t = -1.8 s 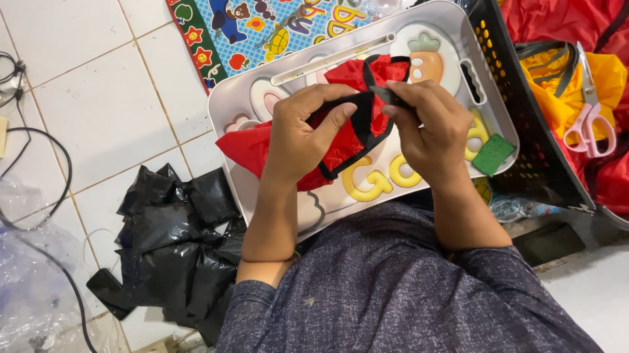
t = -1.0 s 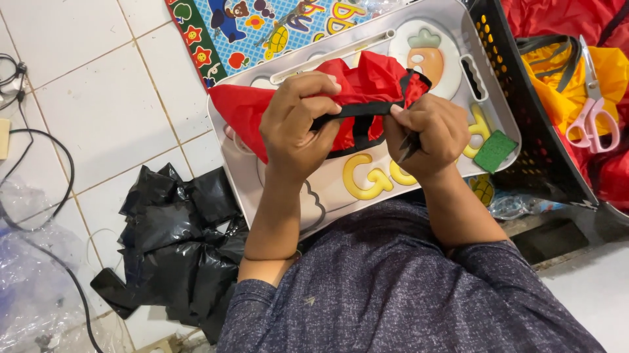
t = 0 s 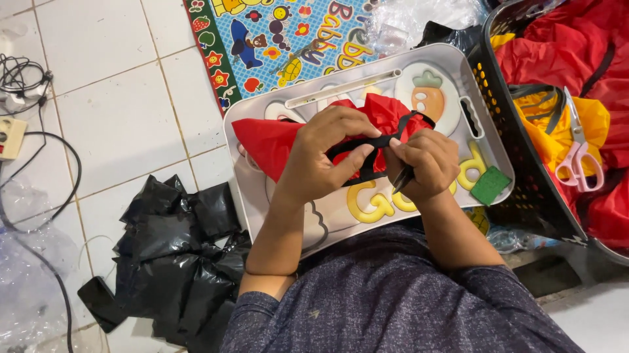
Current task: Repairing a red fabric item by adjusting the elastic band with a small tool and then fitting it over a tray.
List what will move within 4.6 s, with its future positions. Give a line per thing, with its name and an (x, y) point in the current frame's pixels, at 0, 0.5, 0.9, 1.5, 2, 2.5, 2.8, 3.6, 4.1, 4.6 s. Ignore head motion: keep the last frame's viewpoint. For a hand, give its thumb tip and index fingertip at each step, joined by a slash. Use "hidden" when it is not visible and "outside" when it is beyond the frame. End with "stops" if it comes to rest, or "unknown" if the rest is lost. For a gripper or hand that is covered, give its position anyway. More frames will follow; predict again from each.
red fabric cover with black elastic trim: (339, 132) (335, 135) (338, 134) (337, 133) (343, 128) (348, 121) (356, 114) (358, 112) (354, 128) (351, 129)
small black thread snips: (403, 177) (405, 165) (417, 166) (415, 169) (413, 159) (420, 159) (425, 161) (452, 141) (403, 162) (413, 154)
left hand: (375, 147)/(381, 135) (377, 144)/(380, 132) (376, 139)/(375, 125) (374, 134)/(377, 131) (370, 129)/(380, 126) (353, 119)/(363, 128) (309, 108)/(327, 118) (333, 119)/(329, 122) (349, 124)/(345, 139) (357, 135)/(365, 125)
right hand: (391, 136)/(396, 149) (392, 130)/(392, 130) (402, 126)/(404, 140) (399, 129)/(402, 135) (405, 121)/(406, 133) (412, 118)/(415, 127) (424, 115)/(428, 127) (437, 109)/(450, 124) (393, 121)/(407, 133) (378, 130)/(397, 136)

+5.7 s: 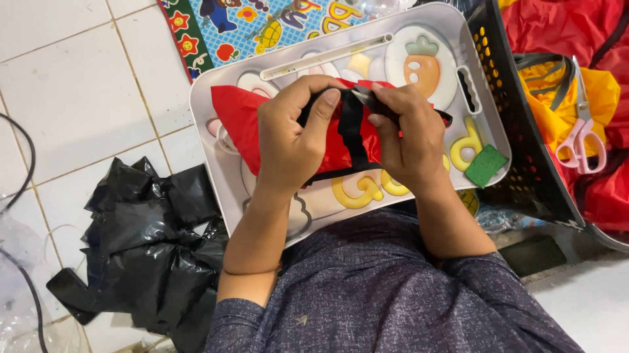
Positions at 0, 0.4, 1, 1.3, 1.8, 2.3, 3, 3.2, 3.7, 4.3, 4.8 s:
red fabric cover with black elastic trim: (329, 132) (323, 124) (337, 97) (335, 111) (344, 128) (344, 128) (329, 109) (334, 109) (337, 89) (347, 130) (355, 133)
small black thread snips: (378, 105) (395, 122) (414, 137) (437, 125) (468, 88) (481, 85) (435, 114) (426, 145) (410, 151) (449, 98) (462, 75)
left hand: (335, 95)/(343, 91) (366, 123)/(367, 106) (292, 94)/(289, 115) (308, 96)/(302, 83) (282, 92)/(290, 105) (276, 93)/(281, 104) (300, 109)/(292, 100) (315, 113)/(315, 110) (306, 107)/(305, 116) (299, 96)/(297, 91) (290, 94)/(297, 100)
right hand: (374, 114)/(377, 92) (377, 124)/(382, 103) (402, 96)/(418, 115) (405, 92)/(420, 95) (429, 83)/(433, 78) (441, 80)/(446, 76) (378, 114)/(408, 96) (367, 146)/(401, 111) (410, 103)/(414, 115) (416, 86)/(416, 91) (432, 74)/(428, 76)

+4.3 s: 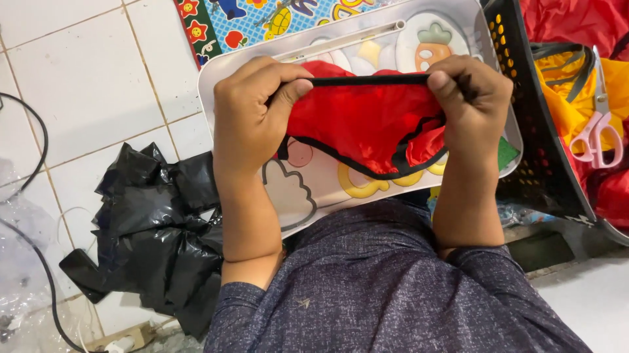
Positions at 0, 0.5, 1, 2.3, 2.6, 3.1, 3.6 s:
red fabric cover with black elastic trim: (359, 118) (366, 122) (369, 115) (365, 85) (357, 113) (363, 112) (369, 122)
small black thread snips: (466, 88) (481, 64) (457, 73) (444, 102) (479, 73) (458, 65) (398, 119)
left hand: (312, 81)/(309, 76) (302, 79)/(309, 86) (309, 105)/(320, 67) (281, 80)/(282, 70) (285, 76)/(289, 87) (297, 83)/(308, 73) (329, 92)/(335, 79)
right hand: (432, 75)/(432, 80) (449, 62)/(445, 65) (440, 54)/(448, 53) (426, 78)/(428, 74) (442, 70)/(441, 61) (424, 61)/(426, 55) (393, 84)/(388, 74)

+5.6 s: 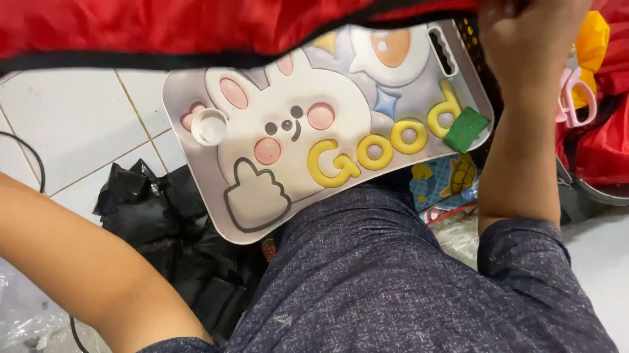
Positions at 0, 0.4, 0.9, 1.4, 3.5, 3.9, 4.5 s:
red fabric cover with black elastic trim: (226, 27) (258, 39) (290, 42) (279, 56) (297, 56) (278, 51) (308, 112)
small black thread snips: hidden (494, 30) (337, 167) (579, 53) (538, 89) stops
left hand: outside/(9, 75) (23, 41)/(50, 21) (323, 117)/(311, 115) (257, 125)/(270, 88) (201, 89)/(222, 79) (120, 71)/(143, 59) (249, 162)/(254, 160)

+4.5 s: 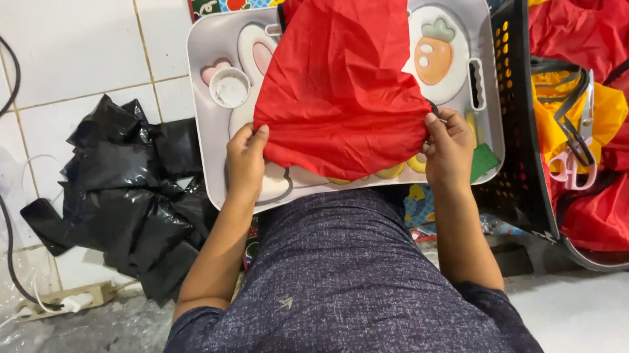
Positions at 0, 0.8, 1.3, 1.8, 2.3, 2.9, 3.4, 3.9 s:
red fabric cover with black elastic trim: (342, 93) (349, 95) (350, 96) (344, 100) (350, 101) (352, 98) (353, 117) (349, 121)
green scouring sponge: (484, 162) (484, 162) (484, 162) (466, 149) (447, 130) (401, 75) (425, 125) (415, 124)
left hand: (265, 126)/(270, 126) (300, 133)/(305, 111) (330, 159)/(322, 112) (339, 169)/(347, 139) (345, 180)/(351, 146) (312, 130)/(302, 94) (293, 115)/(292, 97) (289, 91)/(290, 89)
right hand: (430, 116)/(431, 113) (362, 151)/(373, 107) (363, 152)/(383, 102) (453, 150)/(475, 142) (437, 141)/(446, 137) (384, 83)/(420, 45) (416, 126)/(425, 111) (405, 120)/(412, 111)

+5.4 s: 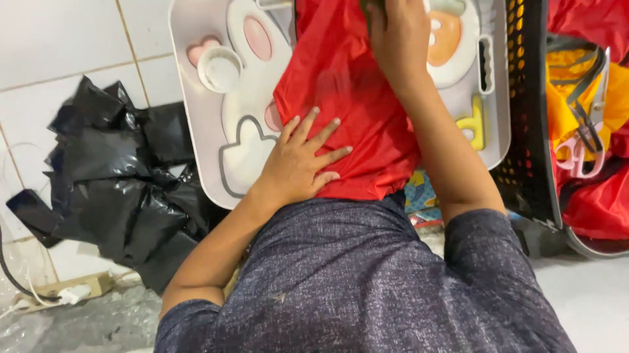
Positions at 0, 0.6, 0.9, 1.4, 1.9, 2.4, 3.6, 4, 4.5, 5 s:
red fabric cover with black elastic trim: (344, 103) (350, 80) (350, 74) (331, 80) (328, 96) (331, 98) (333, 98) (334, 100) (346, 92) (346, 92)
green scouring sponge: hidden (393, 49) (404, 63) (391, 104) (396, 99) (405, 129) outside (371, 73) (389, 112) (357, 1)
left hand: (338, 172)/(348, 145) (307, 56)/(293, 35) (294, 64)/(283, 56) (270, 55)/(258, 45) (251, 66)/(248, 63) (289, 86)/(283, 64) (332, 171)/(336, 139) (305, 80)/(291, 44) (339, 116)/(352, 86) (345, 145)/(350, 110)

